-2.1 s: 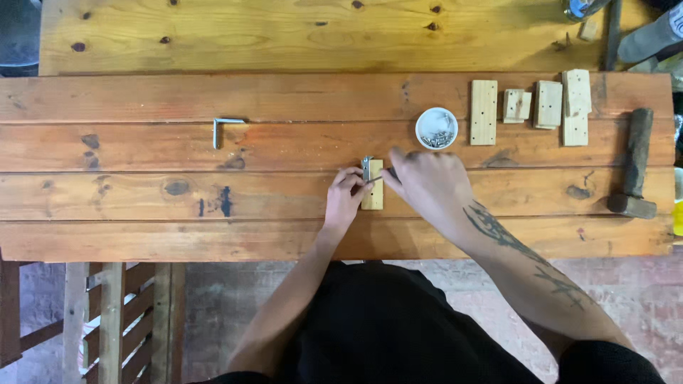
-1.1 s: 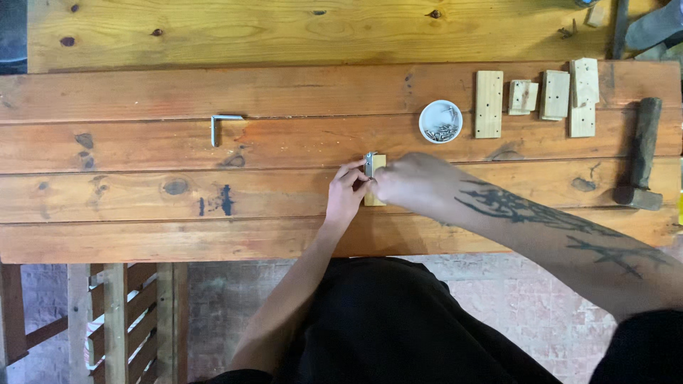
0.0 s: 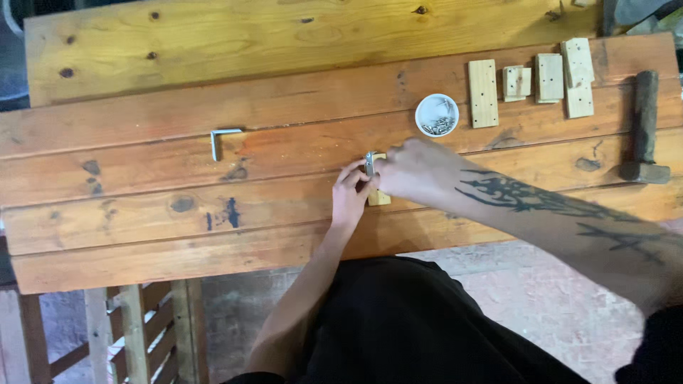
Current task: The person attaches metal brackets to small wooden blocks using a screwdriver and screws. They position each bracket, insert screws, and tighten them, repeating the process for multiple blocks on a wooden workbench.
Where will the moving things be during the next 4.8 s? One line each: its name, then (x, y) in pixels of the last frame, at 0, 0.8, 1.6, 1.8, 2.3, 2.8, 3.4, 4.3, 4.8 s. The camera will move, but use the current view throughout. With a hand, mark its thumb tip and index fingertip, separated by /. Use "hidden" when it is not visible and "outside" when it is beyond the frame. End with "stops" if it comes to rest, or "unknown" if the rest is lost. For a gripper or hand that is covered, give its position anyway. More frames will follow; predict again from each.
left hand: (375, 179)/(367, 181) (377, 180)/(368, 180) (372, 182)/(365, 183) (376, 181)/(367, 181) (375, 180)/(369, 179) (372, 182)/(368, 163) (376, 184)/(365, 163) (376, 188)/(362, 154) (375, 188)/(362, 155)
right hand: (402, 171)/(398, 181) (415, 164)/(416, 175) (400, 170)/(399, 182) (401, 171)/(396, 178) (404, 174)/(383, 177) (404, 167)/(403, 183) (391, 174)/(394, 183) (397, 174)/(400, 187) (396, 168)/(393, 181)

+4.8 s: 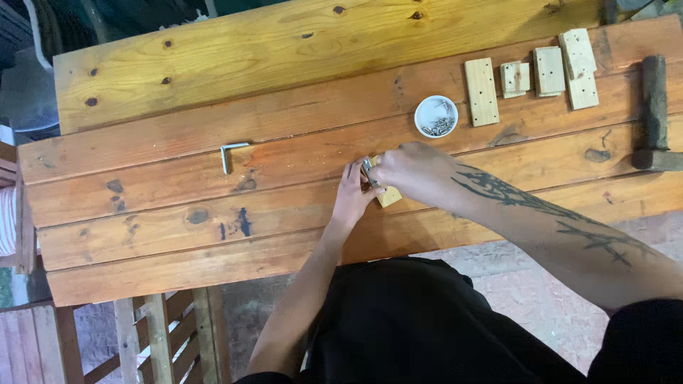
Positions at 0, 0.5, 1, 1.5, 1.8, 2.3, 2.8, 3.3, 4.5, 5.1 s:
right hand: (397, 170)/(395, 182) (394, 173)/(390, 178) (406, 176)/(399, 187) (395, 170)/(399, 179) (400, 171)/(398, 176) (421, 181)/(414, 190) (405, 174)/(403, 186) (394, 171)/(400, 183) (387, 170)/(389, 176) (394, 182)/(397, 186)

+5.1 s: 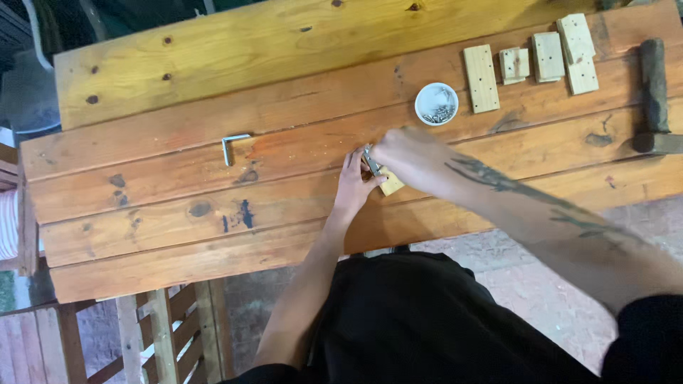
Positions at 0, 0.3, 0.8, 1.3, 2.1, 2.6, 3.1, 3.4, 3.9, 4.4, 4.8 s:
black and green screwdriver: hidden hidden hidden hidden (465, 165) (450, 160) stops
small metal screw: hidden hidden hidden hidden hidden hidden hidden hidden (389, 156) (377, 157) (373, 157)
left hand: (386, 180)/(368, 147) (385, 180)/(366, 148) (385, 180)/(366, 149) (385, 180)/(367, 150) (390, 175)/(369, 168) (384, 172)/(379, 171) (390, 193)/(352, 143) (392, 191)/(364, 138) (389, 192)/(369, 148) stops
right hand: (396, 165)/(399, 169) (401, 155)/(408, 171) (401, 145)/(401, 160) (396, 154)/(394, 163) (462, 169)/(469, 168) (445, 119)/(445, 120) (437, 110)/(433, 111) (406, 153)/(404, 150) (390, 155)/(389, 152) (380, 160)/(377, 154) (371, 159)/(373, 155)

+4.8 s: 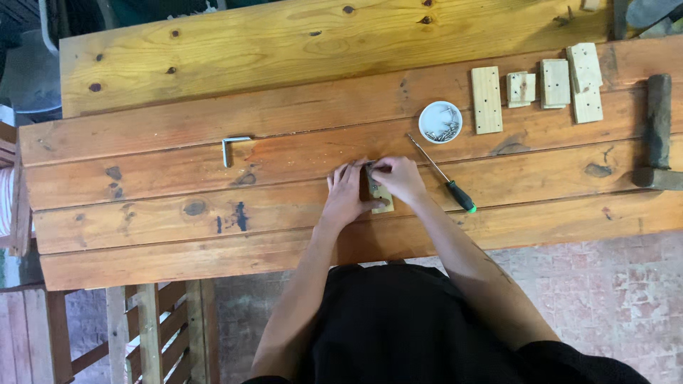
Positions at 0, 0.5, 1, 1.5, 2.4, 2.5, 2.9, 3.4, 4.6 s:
black and green screwdriver: (447, 180) (447, 180) (446, 183) (432, 167) (405, 166) (405, 168) (403, 168) (366, 167) hidden
left hand: (383, 208)/(365, 162) (368, 178)/(368, 169) stops
right hand: (368, 174)/(371, 169) (370, 174)/(371, 169) (449, 206)/(457, 191) (422, 169)/(430, 153) (399, 167)/(404, 154) (400, 169)/(405, 156) (397, 169)/(401, 157) (369, 172)/(360, 159) (355, 156)/(371, 152)

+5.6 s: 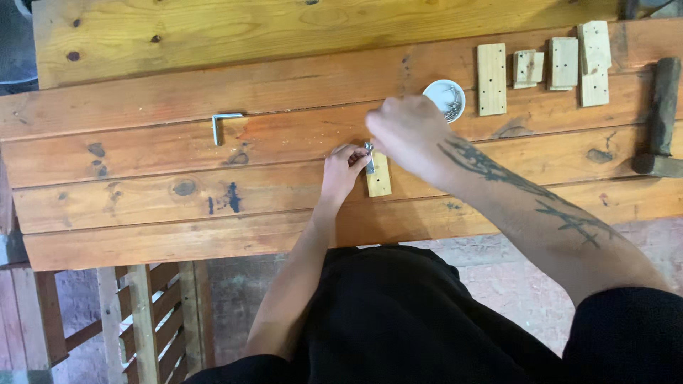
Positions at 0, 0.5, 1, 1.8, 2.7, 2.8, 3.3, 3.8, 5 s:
black and green screwdriver: (372, 140) (378, 135) (383, 130) hidden hidden hidden (384, 144) (481, 170) (489, 173)
drilled wooden block: (378, 173) (379, 175) (379, 171) (378, 171) (378, 172) (379, 172) (381, 171) (393, 189) (413, 198)
metal L-bracket: (369, 159) (370, 165) (370, 160) (369, 160) (370, 161) (370, 161) (372, 159) hidden (423, 192)
drilled wooden block: (492, 79) (492, 79) (492, 79) (492, 79) (492, 79) (492, 79) (492, 79) (492, 79) (417, 141)
left hand: (368, 158)/(366, 153) (368, 162)/(365, 157) (369, 160)/(368, 152) (369, 159)/(367, 152) (371, 161)/(368, 152) (371, 161)/(369, 152) (371, 160)/(369, 150) (400, 172)/(400, 172) (411, 200)/(409, 183)
right hand: (382, 146)/(387, 135) (390, 137)/(385, 150) (383, 137)/(393, 123) (384, 142)/(373, 125) (404, 148)/(377, 145) (392, 143)/(387, 146) (393, 133)/(414, 129) (489, 184)/(497, 171) (433, 164)/(441, 151)

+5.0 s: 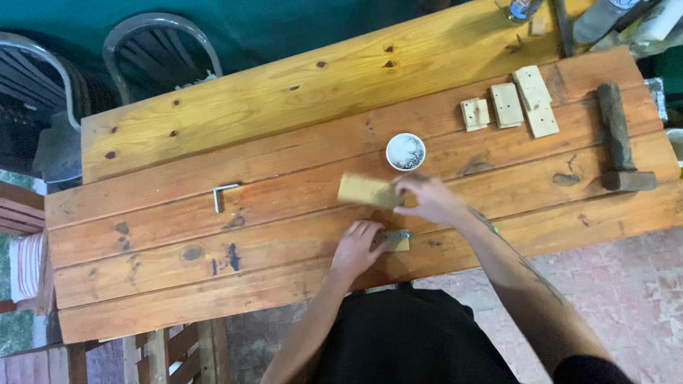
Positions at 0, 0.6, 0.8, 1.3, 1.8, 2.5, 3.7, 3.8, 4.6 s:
drilled wooden block: (388, 241) (382, 240) (383, 241) (339, 238) (316, 216) (325, 218) (325, 219) (325, 219) (320, 215)
metal L-bracket: (397, 235) (395, 233) (394, 234) (355, 224) (334, 205) (340, 207) (339, 207) (339, 207) (334, 205)
drilled wooden block: (369, 191) (346, 212) (346, 212) (346, 212) (346, 212) (346, 212) (346, 212) (346, 212) (335, 212)
left hand: (387, 243)/(382, 227) (370, 259)/(363, 228) (364, 259)/(364, 233) (339, 257)/(322, 230) (320, 228)/(311, 199) (338, 226)/(321, 209) (337, 241)/(326, 233) (344, 246)/(338, 248) (348, 228)/(344, 216)
right hand: (394, 208)/(400, 196) (399, 213)/(403, 211) (413, 241)/(411, 234) (372, 224)/(370, 214) (350, 206)/(346, 200) stops

